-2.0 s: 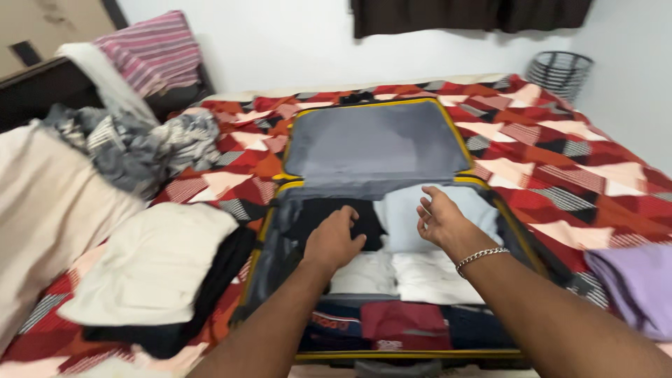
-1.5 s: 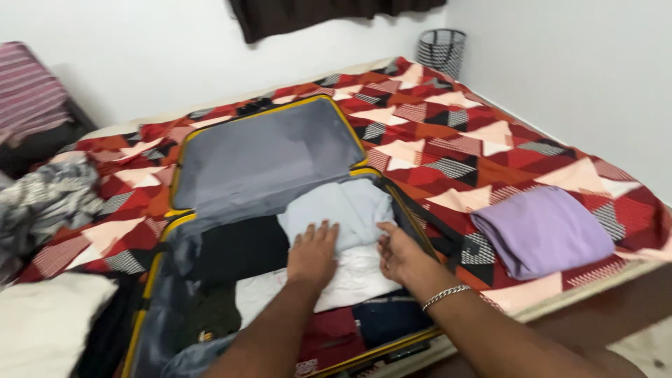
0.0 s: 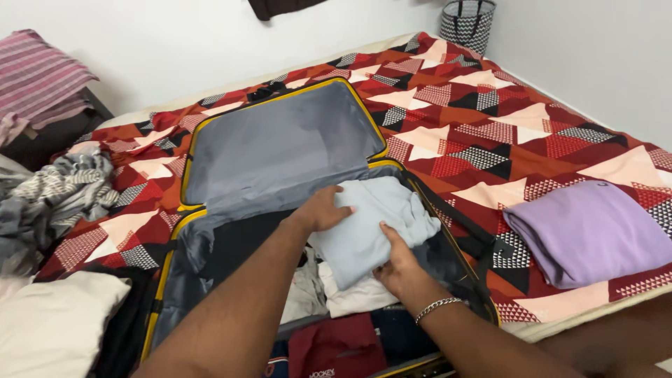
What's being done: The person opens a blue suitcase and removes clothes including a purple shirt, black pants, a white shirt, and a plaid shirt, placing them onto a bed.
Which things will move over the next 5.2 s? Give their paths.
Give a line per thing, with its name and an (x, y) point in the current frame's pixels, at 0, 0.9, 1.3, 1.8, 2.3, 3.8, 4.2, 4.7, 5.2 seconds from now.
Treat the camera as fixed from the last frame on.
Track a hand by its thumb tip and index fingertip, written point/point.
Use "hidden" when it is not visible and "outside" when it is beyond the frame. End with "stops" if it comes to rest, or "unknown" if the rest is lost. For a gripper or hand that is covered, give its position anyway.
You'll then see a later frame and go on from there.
light blue folded garment: (370, 226) (323, 238) (226, 275) outside outside (16, 342) stops
white folded shirt: (352, 294) (352, 294) (352, 294) (352, 294) (352, 294) (352, 294) (352, 294) (369, 278) (366, 273)
left hand: (352, 210)/(338, 189) (285, 229)/(291, 225) (147, 287)/(173, 271) outside outside (166, 330)/(161, 315) (291, 317)/(281, 292) (339, 298)/(326, 302) (350, 266)/(329, 282)
right hand: (381, 224)/(373, 231) (364, 215)/(339, 219) (256, 245)/(245, 247) (1, 322)/(13, 303) outside (224, 218)/(232, 218) (360, 218)/(364, 225) (395, 252)/(405, 256) (390, 288)/(402, 256)

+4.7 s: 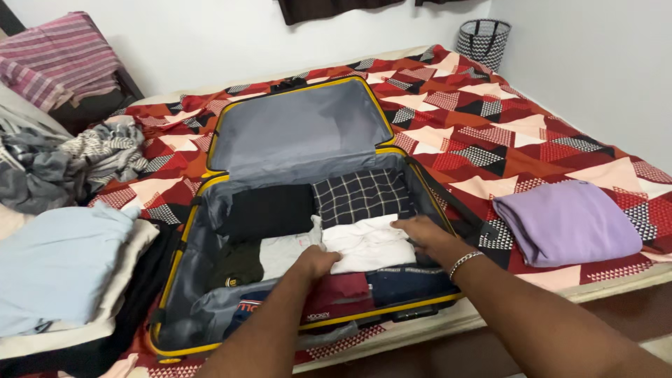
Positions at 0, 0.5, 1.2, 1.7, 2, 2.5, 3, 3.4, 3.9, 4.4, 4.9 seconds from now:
white folded shirt: (368, 244) (365, 245) (358, 230) (407, 214) (431, 220) (543, 208) (539, 231) (537, 230) (563, 205) stops
left hand: (340, 257)/(327, 263) (351, 234)/(332, 249) (349, 220)/(336, 209) (401, 211)/(387, 197) (418, 176)/(431, 188) (563, 180)/(555, 175) (539, 215)/(517, 201) (524, 225)/(514, 223) (467, 200)/(458, 194) (275, 240)/(271, 247) (264, 259)/(257, 255)
right hand: (392, 222)/(402, 228) (385, 254)/(399, 229) (387, 212)/(386, 226) (429, 205)/(398, 201) (506, 195)/(461, 195) (629, 170)/(617, 167) (611, 194)/(620, 175) (616, 188)/(631, 178) (503, 174)/(511, 169) (333, 219)/(341, 221) (297, 247)/(336, 230)

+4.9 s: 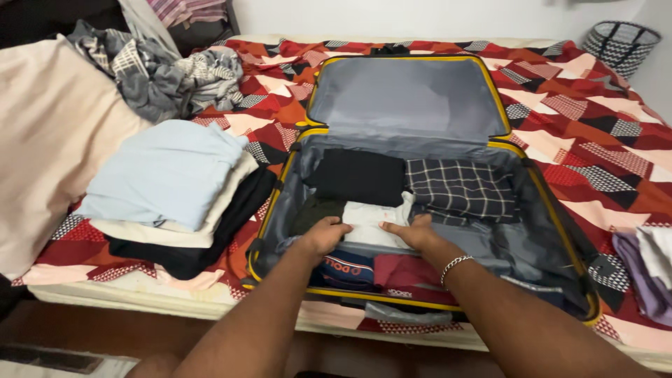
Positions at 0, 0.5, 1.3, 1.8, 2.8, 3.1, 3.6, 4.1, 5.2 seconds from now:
light gray folded garment: (376, 223) (376, 225) (398, 211) (484, 209) (667, 255) (656, 261) (636, 267) outside outside
left hand: (352, 227)/(340, 221) (354, 228)/(353, 232) (395, 212)/(394, 208) (520, 212)/(511, 202) outside outside outside (642, 231)/(614, 212) (410, 214)/(387, 216)
right hand: (383, 224)/(423, 219) (389, 226)/(396, 231) (444, 214)/(439, 204) (573, 228)/(577, 195) outside outside outside outside (486, 193)/(484, 221)

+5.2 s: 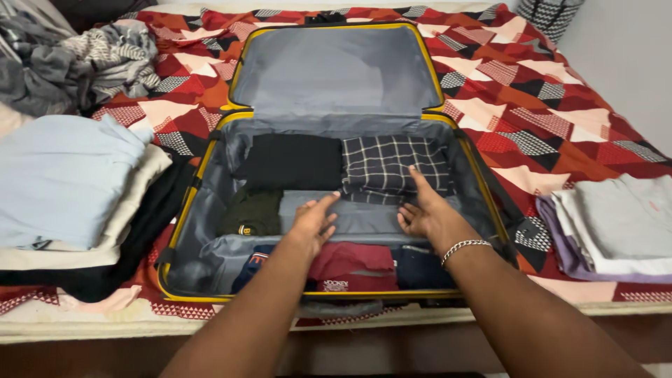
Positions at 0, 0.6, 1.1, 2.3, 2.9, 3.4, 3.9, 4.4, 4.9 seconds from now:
dark plaid folded shirt: (394, 166) (396, 166) (398, 164) (473, 189) (649, 193) (634, 211) (601, 229) (613, 204) (613, 204)
left hand: (337, 197)/(318, 200) (340, 201)/(322, 201) (339, 203)/(322, 202) (489, 174)/(458, 158) outside/(669, 153) outside/(638, 189) (660, 217)/(585, 195) (619, 191)/(577, 170) (452, 163)/(434, 150)
right hand: (411, 168)/(415, 196) (391, 167)/(394, 183) (388, 154)/(390, 160) (555, 175)/(524, 177) outside outside outside outside (500, 158)/(498, 160)

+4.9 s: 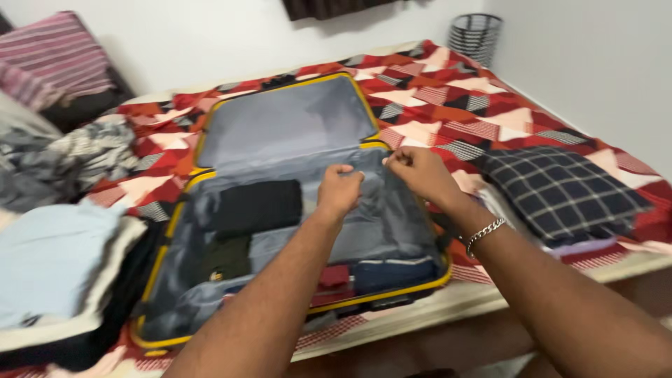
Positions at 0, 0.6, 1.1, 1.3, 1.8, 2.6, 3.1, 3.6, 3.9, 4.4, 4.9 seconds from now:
black folded pants: (259, 207) (259, 207) (259, 207) (259, 202) (256, 205) (284, 215) (341, 204) (444, 186) (520, 165) (550, 174) (538, 190)
left hand: (361, 175)/(349, 168) (226, 215)/(230, 219) (236, 210)/(243, 227) (246, 205)/(257, 219) (247, 198)/(244, 208) (236, 211)/(260, 207) (292, 194)/(320, 195) (424, 164)/(447, 172) (511, 139)/(525, 146) (545, 142)/(512, 147) (542, 162)/(493, 159)
right hand: (389, 163)/(393, 166) (280, 188)/(286, 195) (258, 184)/(265, 190) (264, 187)/(270, 191) (276, 192)/(282, 193) (272, 183)/(287, 179) (359, 176)/(339, 187) (491, 150)/(463, 161) (582, 113)/(551, 131) (589, 135)/(584, 117) (577, 161)/(575, 144)

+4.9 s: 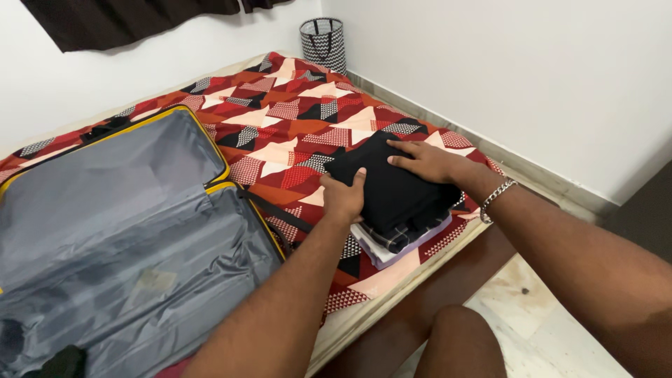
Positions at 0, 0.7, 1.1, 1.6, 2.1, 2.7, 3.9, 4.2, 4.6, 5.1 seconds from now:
black folded pants: (391, 181) (397, 160) stops
dark olive green socks: (58, 363) (58, 363) (58, 363) (58, 363) (58, 363) (67, 356) (126, 284) (203, 249) (308, 209) (341, 245)
left hand: (364, 171)/(327, 174) (288, 181)/(271, 184) (196, 256)/(180, 251) outside outside outside (32, 371)/(39, 334) (133, 290)/(122, 276) (289, 219)/(238, 189) (317, 259)/(329, 239)
right hand: (393, 163)/(391, 143) (315, 183)/(326, 163) (294, 248)/(300, 232) (283, 213)/(290, 210) (221, 205)/(239, 202) outside (37, 367)/(62, 345) (150, 313)/(162, 279) (304, 240)/(316, 217) (337, 260)/(343, 248)

